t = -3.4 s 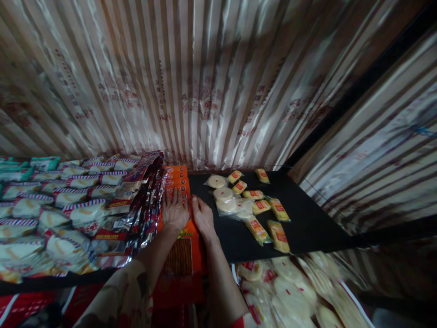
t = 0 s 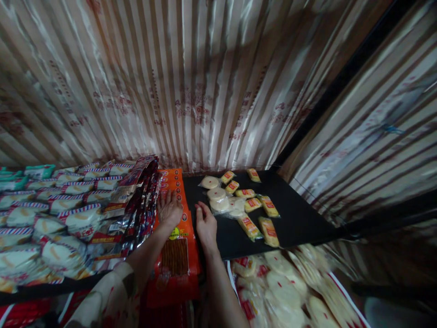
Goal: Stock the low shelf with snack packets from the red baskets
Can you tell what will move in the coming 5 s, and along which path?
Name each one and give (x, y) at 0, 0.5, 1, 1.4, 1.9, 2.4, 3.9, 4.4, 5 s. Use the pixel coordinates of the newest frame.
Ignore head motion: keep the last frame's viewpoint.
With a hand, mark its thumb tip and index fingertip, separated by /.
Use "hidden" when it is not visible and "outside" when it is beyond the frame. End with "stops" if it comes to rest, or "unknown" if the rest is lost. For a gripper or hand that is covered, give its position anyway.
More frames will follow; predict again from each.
left hand: (178, 201)/(175, 192) (181, 208)/(179, 196) (182, 253)/(180, 234) (187, 251)/(182, 233) (188, 249)/(181, 233) (189, 247)/(179, 231) (175, 250)/(177, 233) outside outside
right hand: (199, 208)/(198, 203) (200, 214)/(197, 207) (195, 215)/(192, 210) (193, 214)/(190, 207) (192, 215)/(188, 207) (195, 215)/(190, 209) (196, 278)/(184, 267) outside outside

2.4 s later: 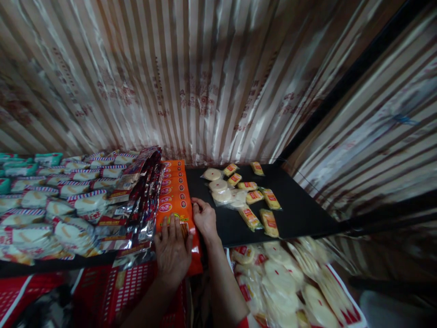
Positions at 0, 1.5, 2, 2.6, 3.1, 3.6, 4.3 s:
left hand: (190, 233)/(181, 218) (177, 235)/(179, 220) outside outside outside outside outside
right hand: (196, 204)/(192, 199) (197, 261)/(185, 250) outside/(166, 318) outside outside/(276, 304) (314, 286)/(297, 266) (355, 300)/(332, 278)

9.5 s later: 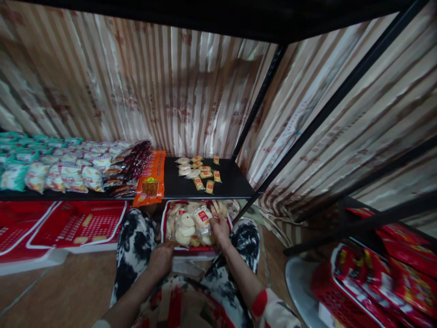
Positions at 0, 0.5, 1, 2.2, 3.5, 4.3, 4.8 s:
round white cracker packet with red label: (203, 218) (201, 215) (203, 213) (183, 169) (178, 154) (174, 154) (173, 155)
left hand: (171, 254)/(176, 250) (177, 242)/(181, 246) (192, 216)/(193, 202) (175, 175)/(174, 171) (178, 165)/(180, 159) (175, 162)/(176, 157) (176, 165)/(177, 161)
right hand: (211, 220)/(211, 215) (211, 215)/(209, 211) (211, 210)/(206, 207) (188, 165)/(190, 169) (184, 152)/(183, 153) (179, 154)/(180, 154) (180, 159)/(177, 157)

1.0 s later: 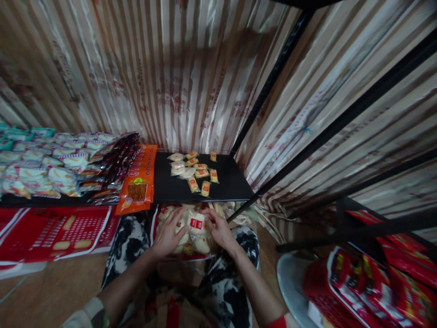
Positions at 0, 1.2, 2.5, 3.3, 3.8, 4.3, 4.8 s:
round white cracker packet with red label: (196, 223) (175, 170) (170, 150) (165, 149) stops
left hand: (184, 227)/(185, 210) (165, 176)/(164, 171) (170, 163)/(172, 156) (167, 158)/(168, 152) (167, 163)/(169, 158) (170, 197)/(175, 188) (166, 208)/(174, 199)
right hand: (206, 220)/(201, 215) (181, 165)/(183, 169) (176, 147)/(176, 149) (172, 150)/(173, 149) (171, 156)/(168, 154) (190, 207)/(188, 204) (187, 210)/(185, 208)

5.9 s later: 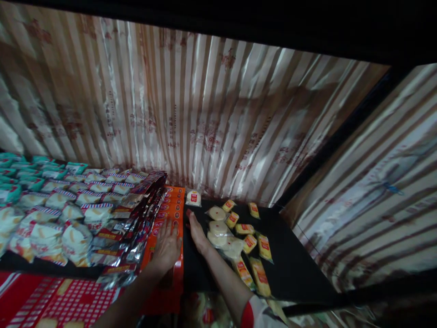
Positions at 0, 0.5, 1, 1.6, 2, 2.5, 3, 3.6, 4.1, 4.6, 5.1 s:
round white cracker packet with red label: (233, 247) (233, 247) (233, 247) (233, 247) (233, 247) (231, 241) (229, 235) (207, 226) (194, 213) (192, 203) (192, 199)
left hand: (178, 237)/(177, 224) (179, 233)/(178, 220) (179, 230)/(176, 217) (177, 208)/(173, 203) (177, 210)/(173, 203) (178, 210)/(173, 202) (184, 214)/(185, 205) (201, 226)/(203, 226) (188, 213)/(189, 206) (193, 219)/(197, 209) (195, 216)/(197, 205)
right hand: (192, 213)/(186, 209) (184, 200)/(179, 202) (184, 201)/(179, 203) (186, 203)/(182, 203) (186, 204)/(182, 203) (209, 230)/(207, 219) (224, 230)/(219, 229) (217, 220)/(214, 212) (203, 212)/(204, 204) (200, 203)/(199, 203) (200, 200)/(198, 200)

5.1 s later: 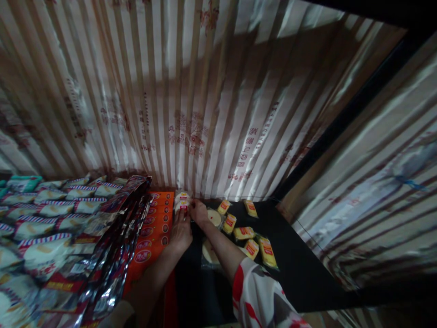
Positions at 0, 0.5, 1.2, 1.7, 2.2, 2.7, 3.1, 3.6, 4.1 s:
round white cracker packet with red label: (214, 218) (214, 218) (212, 216) (204, 230) (190, 226) (184, 221) stops
clear packet of round white crackers: (210, 251) (210, 251) (210, 251) (210, 251) (210, 251) (210, 251) (210, 251) (210, 251) (218, 256)
left hand: (186, 227)/(188, 213) (184, 229)/(189, 216) (198, 240)/(202, 228) (195, 231)/(195, 222) (187, 236)/(188, 234) (184, 238)/(186, 225) (184, 232)/(185, 220) (192, 239)/(196, 228) (210, 270)/(214, 252)
right hand: (192, 205)/(189, 205) (197, 207)/(196, 202) (218, 224)/(212, 221) (212, 221)/(204, 215) (197, 226)/(196, 217) (191, 219)/(192, 207) (190, 216)/(191, 208) (199, 219)/(199, 211) (226, 240)/(220, 234)

